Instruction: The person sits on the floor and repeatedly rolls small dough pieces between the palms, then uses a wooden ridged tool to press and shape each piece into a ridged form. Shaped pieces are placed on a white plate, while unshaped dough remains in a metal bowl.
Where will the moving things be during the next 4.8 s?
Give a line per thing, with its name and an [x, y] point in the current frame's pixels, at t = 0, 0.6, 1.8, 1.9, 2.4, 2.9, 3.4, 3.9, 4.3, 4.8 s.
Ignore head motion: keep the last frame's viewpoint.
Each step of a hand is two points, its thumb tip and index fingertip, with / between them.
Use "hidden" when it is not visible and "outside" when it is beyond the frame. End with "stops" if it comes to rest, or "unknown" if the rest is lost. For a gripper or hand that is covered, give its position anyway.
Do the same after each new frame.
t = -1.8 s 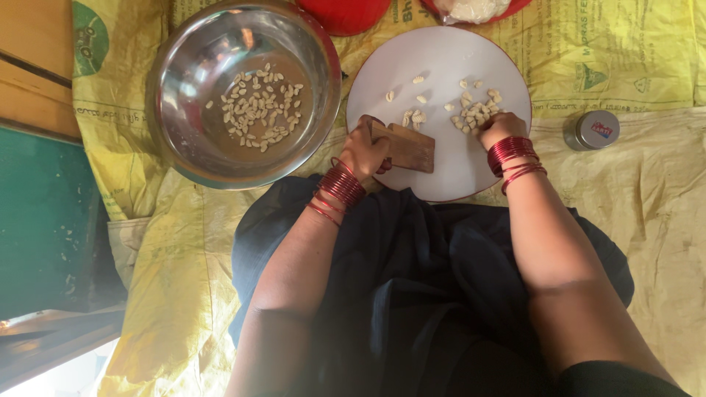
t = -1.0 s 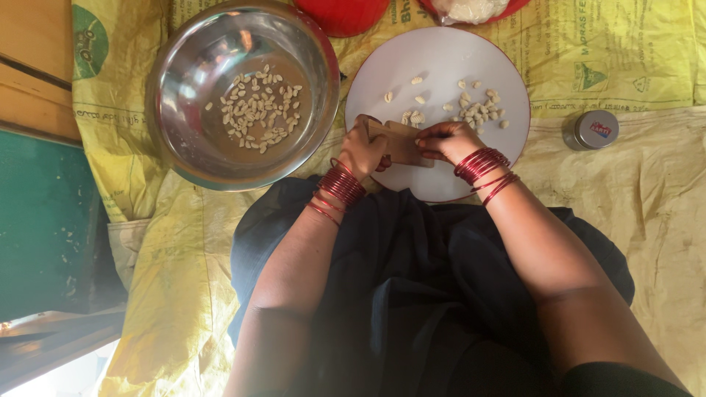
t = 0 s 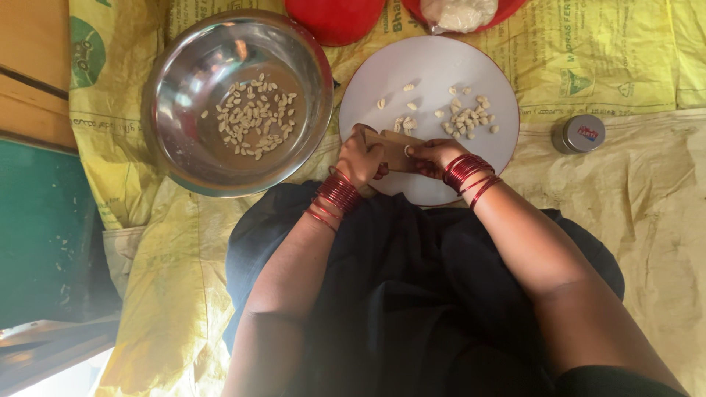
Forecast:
ridged wooden board: [395, 151] [393, 151] [395, 154] [395, 154] [395, 154] [398, 157] [397, 155] [396, 157] [396, 160] [332, 109]
small dough piece: [409, 150] [416, 153] [433, 126] [421, 110] stops
small dough piece: hidden hidden hidden hidden hidden hidden hidden [412, 157] [427, 158] hidden
left hand: [379, 144]/[372, 136] [376, 145]/[368, 134] [378, 146]/[373, 137] [377, 146]/[373, 138] [376, 145]/[372, 137] [378, 145]/[373, 134] [380, 150]/[377, 142] [376, 150]/[370, 144] [376, 154]/[369, 148] [299, 135]/[290, 121]
right hand: [409, 150]/[415, 152] [418, 153]/[421, 152] [443, 123]/[437, 120] [445, 121]/[438, 112] [456, 149]/[457, 149] [428, 149]/[427, 145] [412, 156]/[412, 152] [410, 155]/[419, 159] [428, 152]/[422, 152] [430, 113]/[429, 123]

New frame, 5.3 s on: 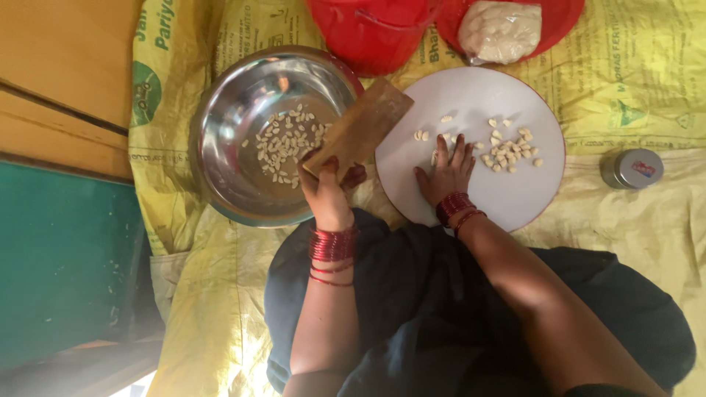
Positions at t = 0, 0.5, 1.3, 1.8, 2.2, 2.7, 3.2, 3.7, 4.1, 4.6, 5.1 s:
ridged wooden board: [360, 130] [369, 123] [387, 160] [412, 179] [423, 187] stops
small dough piece: hidden hidden hidden hidden hidden hidden [433, 182] [440, 179] [443, 178] [459, 150] [459, 150]
cluster of shaped dough pieces: [443, 146] [437, 142] [426, 134] stops
left hand: [330, 162]/[322, 150] [339, 155]/[331, 144] [370, 167]/[361, 156] [391, 182]/[382, 169] [402, 189]/[393, 178] [402, 188]/[394, 179] [401, 187]/[393, 177] [400, 189]/[390, 176] [397, 187]/[387, 175] [397, 186]/[390, 177] [399, 187]/[392, 179]
right hand: [418, 171]/[443, 137] [410, 124]/[418, 100] [477, 148]/[473, 143] [456, 159]/[454, 154] [456, 159]/[452, 156] [441, 183]/[440, 178] [432, 182]/[444, 185] [442, 178]/[450, 182] [445, 177]/[451, 181] [459, 163]/[448, 166] [519, 139]/[516, 133]

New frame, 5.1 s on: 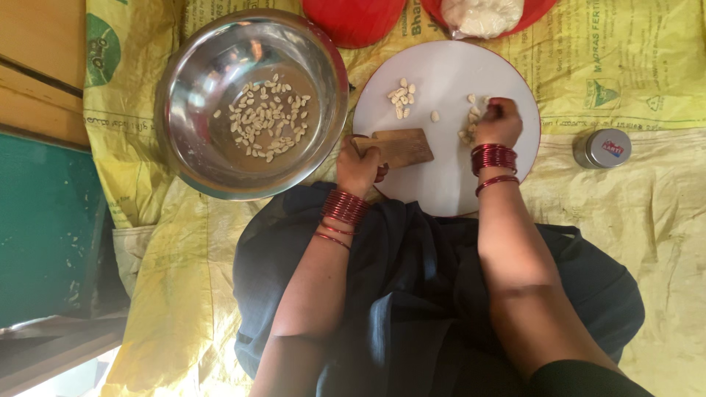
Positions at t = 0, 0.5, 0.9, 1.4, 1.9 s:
left hand: [375, 148]/[368, 141] [376, 148]/[369, 141] [376, 147]/[369, 141] [376, 148]/[370, 141] [379, 171]/[369, 162]
right hand: [494, 107]/[491, 101] [468, 119]/[471, 116] [422, 132]/[421, 125] [430, 123]/[424, 121] [432, 134]/[433, 134]

